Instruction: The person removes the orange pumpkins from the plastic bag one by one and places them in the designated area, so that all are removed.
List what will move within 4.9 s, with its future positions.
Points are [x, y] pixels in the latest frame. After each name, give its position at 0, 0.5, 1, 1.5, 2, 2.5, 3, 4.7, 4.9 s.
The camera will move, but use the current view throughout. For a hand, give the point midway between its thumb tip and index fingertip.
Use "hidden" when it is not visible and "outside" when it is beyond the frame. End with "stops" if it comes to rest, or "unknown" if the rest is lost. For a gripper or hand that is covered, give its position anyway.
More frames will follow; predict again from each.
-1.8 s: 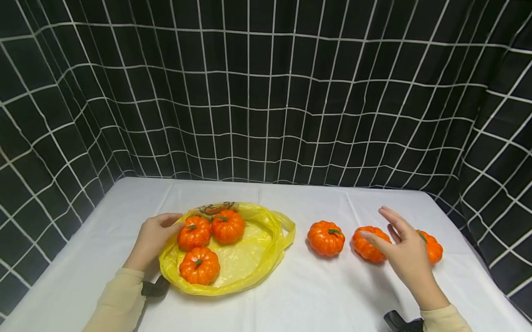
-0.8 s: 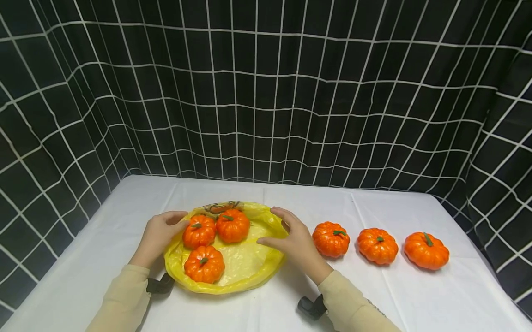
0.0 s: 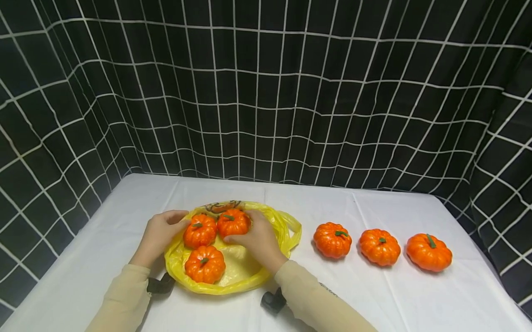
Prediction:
small orange pumpkin: [234, 225] [233, 225] [233, 224] [240, 231] [269, 245] [300, 257] [327, 276] [347, 290] [348, 290]
right hand: [249, 218] [249, 217] [249, 218] [255, 224] [284, 237] [313, 248] [335, 266] [356, 277] [357, 275]

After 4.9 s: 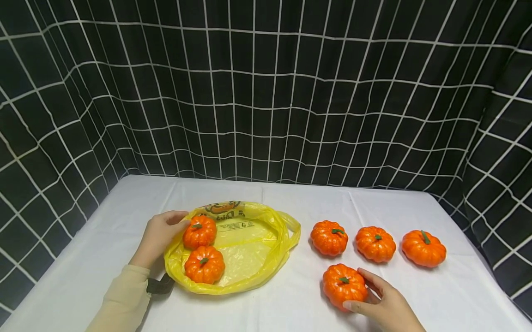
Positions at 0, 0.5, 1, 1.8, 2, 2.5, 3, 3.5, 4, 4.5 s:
small orange pumpkin: [205, 265] [205, 265] [205, 265] [205, 265] [205, 265] [205, 264] [231, 255] [273, 253] [319, 251] [356, 262]
right hand: [353, 272] [300, 251] [254, 250] [227, 247] [224, 247] [222, 251] [249, 241] [288, 239] [330, 239] [366, 247]

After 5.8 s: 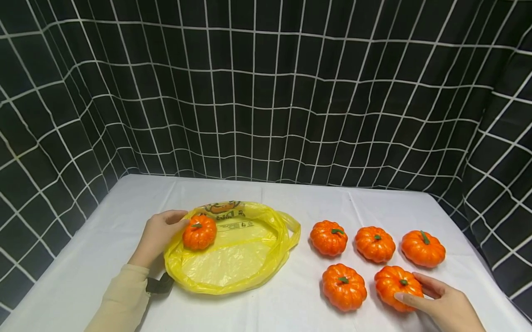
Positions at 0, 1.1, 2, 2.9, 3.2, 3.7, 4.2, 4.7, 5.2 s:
small orange pumpkin: [199, 232] [199, 232] [199, 232] [199, 232] [200, 231] [200, 230] [200, 231] [201, 232] [218, 234]
right hand: [403, 274] [404, 276] [297, 244] [228, 226] [224, 224] [217, 221] [220, 223] [220, 223] [238, 225]

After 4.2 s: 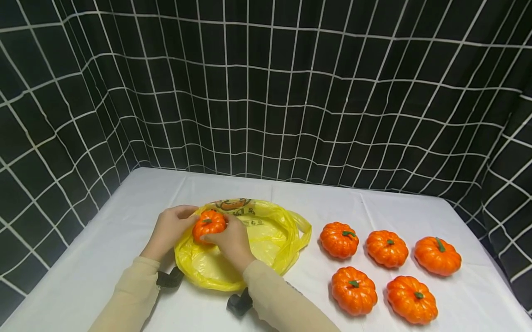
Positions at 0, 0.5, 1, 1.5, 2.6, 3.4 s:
small orange pumpkin: [209, 227] [210, 227] [227, 231] [275, 232] [394, 254] [458, 275]
right hand: [229, 220] [229, 219] [247, 223] [292, 225] [406, 245] [468, 264]

